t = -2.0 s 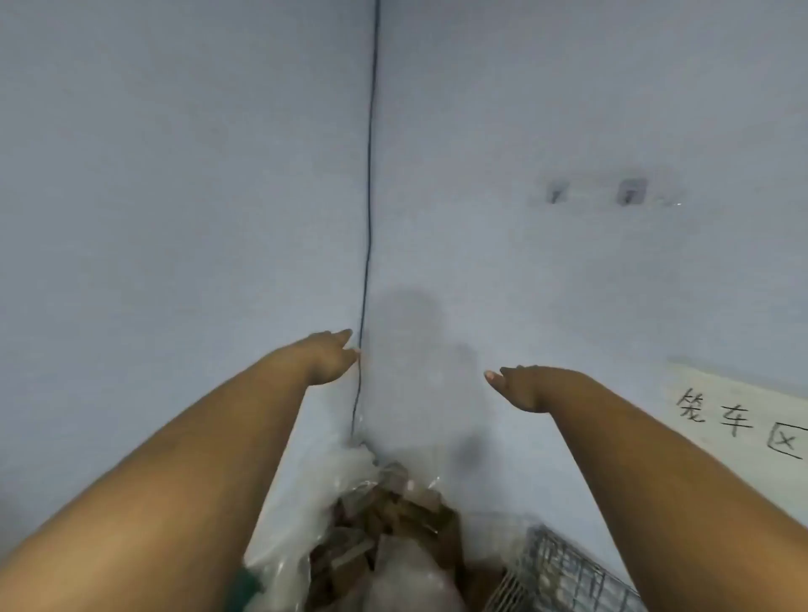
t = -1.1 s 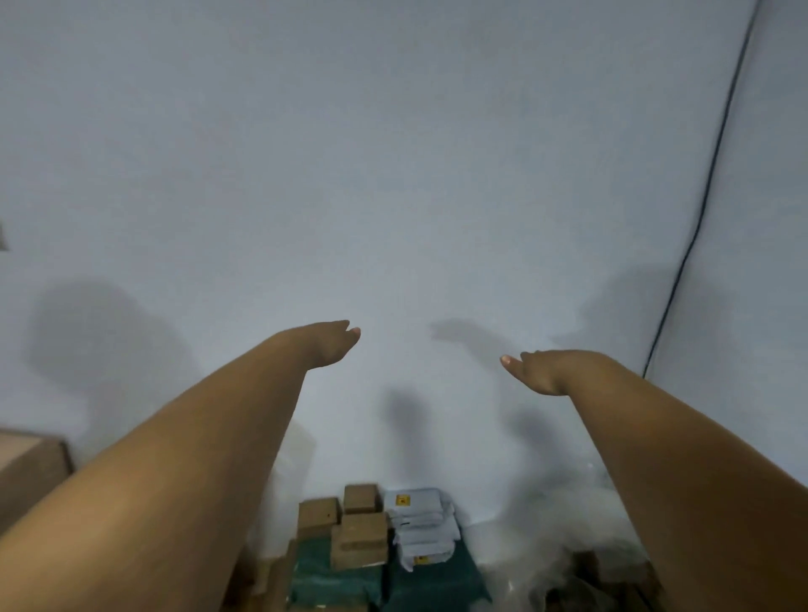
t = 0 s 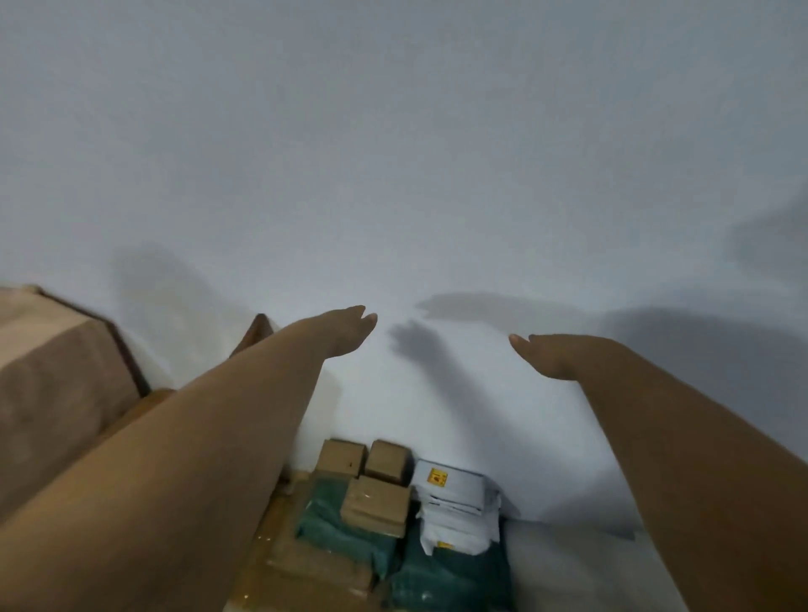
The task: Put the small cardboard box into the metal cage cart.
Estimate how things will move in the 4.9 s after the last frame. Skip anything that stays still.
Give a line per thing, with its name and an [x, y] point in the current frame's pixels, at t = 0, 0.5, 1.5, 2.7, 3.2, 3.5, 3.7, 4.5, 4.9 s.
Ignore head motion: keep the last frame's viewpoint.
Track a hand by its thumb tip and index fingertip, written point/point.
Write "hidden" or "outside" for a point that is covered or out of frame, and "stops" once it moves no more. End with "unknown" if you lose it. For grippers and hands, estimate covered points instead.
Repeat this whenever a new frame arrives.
small flat cardboard box with handwritten numbers: [376, 502] [376, 502] [377, 498] [444, 248] [658, 262] outside hidden hidden hidden
left hand: [371, 315]/[359, 304] [339, 439]/[338, 437] [354, 483]/[352, 495] [391, 207]/[389, 232] [595, 197]/[574, 229] outside unknown
right hand: [512, 337]/[533, 337] [446, 447]/[446, 429] [406, 501]/[409, 514] [504, 197]/[494, 241] outside/[724, 265] unknown

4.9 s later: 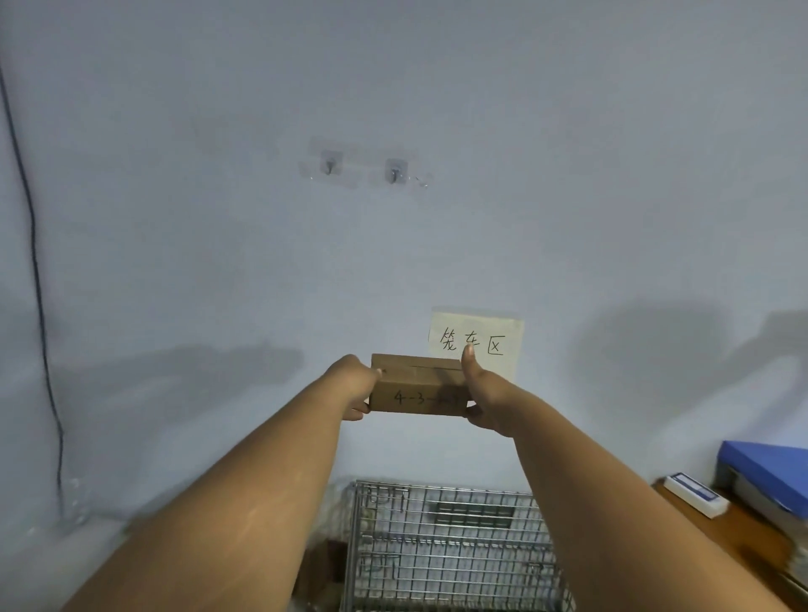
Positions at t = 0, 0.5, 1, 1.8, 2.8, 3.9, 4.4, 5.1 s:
small flat cardboard box with handwritten numbers: [419, 385] [449, 386] [424, 370] [444, 406] [404, 568] [384, 583] [386, 583] [405, 544]
left hand: [376, 371]/[371, 378] [401, 382]/[395, 389] [396, 372]/[395, 384] [409, 423]/[410, 438] [390, 611]/[391, 601] [367, 607]/[357, 604] [378, 611]/outside [399, 548]/[393, 545]
right hand: [466, 343]/[454, 377] [483, 357]/[476, 388] [459, 351]/[461, 383] [456, 402]/[443, 437] [426, 574]/[416, 607] [398, 594]/[396, 604] [399, 589]/[392, 605] [420, 527]/[421, 540]

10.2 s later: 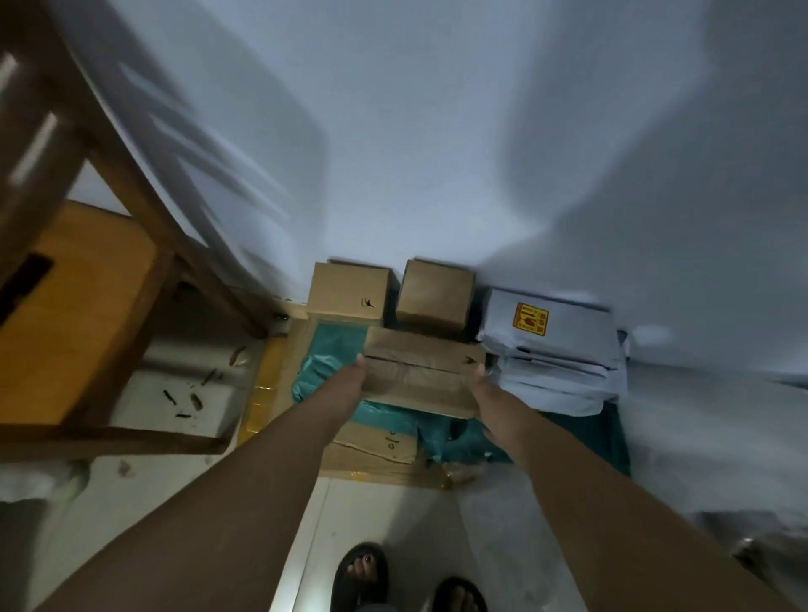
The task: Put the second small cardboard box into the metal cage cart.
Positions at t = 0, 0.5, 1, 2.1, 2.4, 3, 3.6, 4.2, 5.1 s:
small oblong cardboard box with taped seam: [422, 372] [560, 108] hidden hidden hidden hidden hidden hidden hidden
left hand: [364, 348]/[351, 364] outside/[346, 162] unknown
right hand: [473, 362]/[478, 388] outside/[676, 189] unknown

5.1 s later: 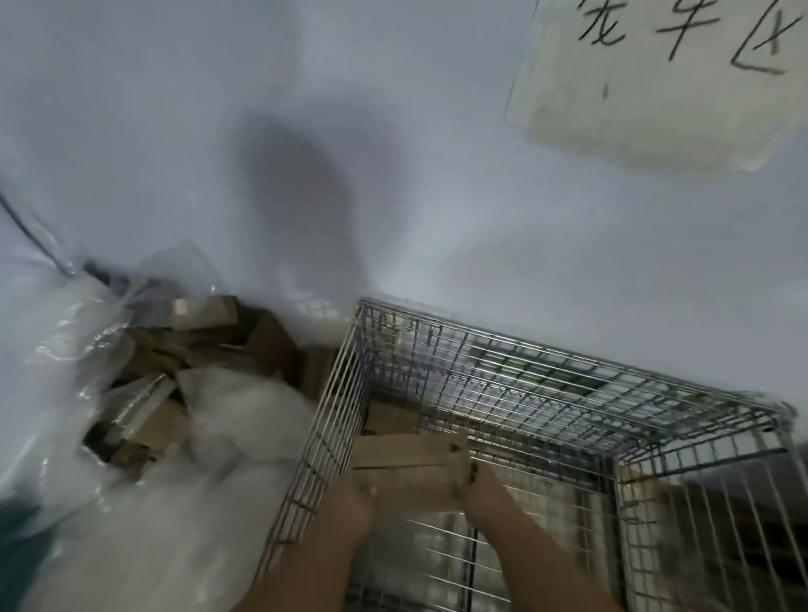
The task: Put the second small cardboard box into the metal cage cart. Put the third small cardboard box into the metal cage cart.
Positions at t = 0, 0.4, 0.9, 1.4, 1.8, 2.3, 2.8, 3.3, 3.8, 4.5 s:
small oblong cardboard box with taped seam: [410, 472] [397, 490] [391, 459] [392, 439] [391, 439] [401, 438] [401, 438] hidden hidden hidden
right hand: [453, 472]/[464, 471] [432, 511]/[424, 503] [411, 485]/[412, 470] [409, 457]/[418, 445] [403, 458]/[426, 448] [442, 414]/[452, 417] [582, 226]/[581, 230] outside unknown

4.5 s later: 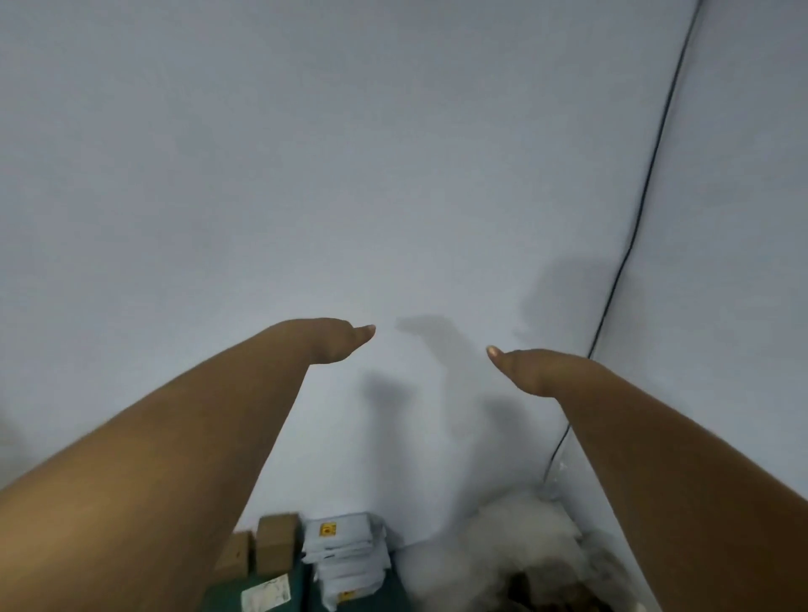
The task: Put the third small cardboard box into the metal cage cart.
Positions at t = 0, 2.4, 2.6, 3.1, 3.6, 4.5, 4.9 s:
small squarish plain cardboard box: [278, 535] [278, 543] [281, 550] [290, 523] [320, 379] [460, 422] outside
left hand: [372, 326]/[348, 329] [254, 524]/[258, 543] [260, 525]/[265, 539] [269, 486]/[264, 505] [295, 367]/[299, 376] [434, 383]/[445, 406] [572, 525]/[585, 560]
right hand: [490, 346]/[507, 355] [290, 531]/[291, 533] [289, 530]/[288, 534] [292, 488]/[308, 506] [333, 353]/[339, 366] [480, 405]/[501, 425] outside

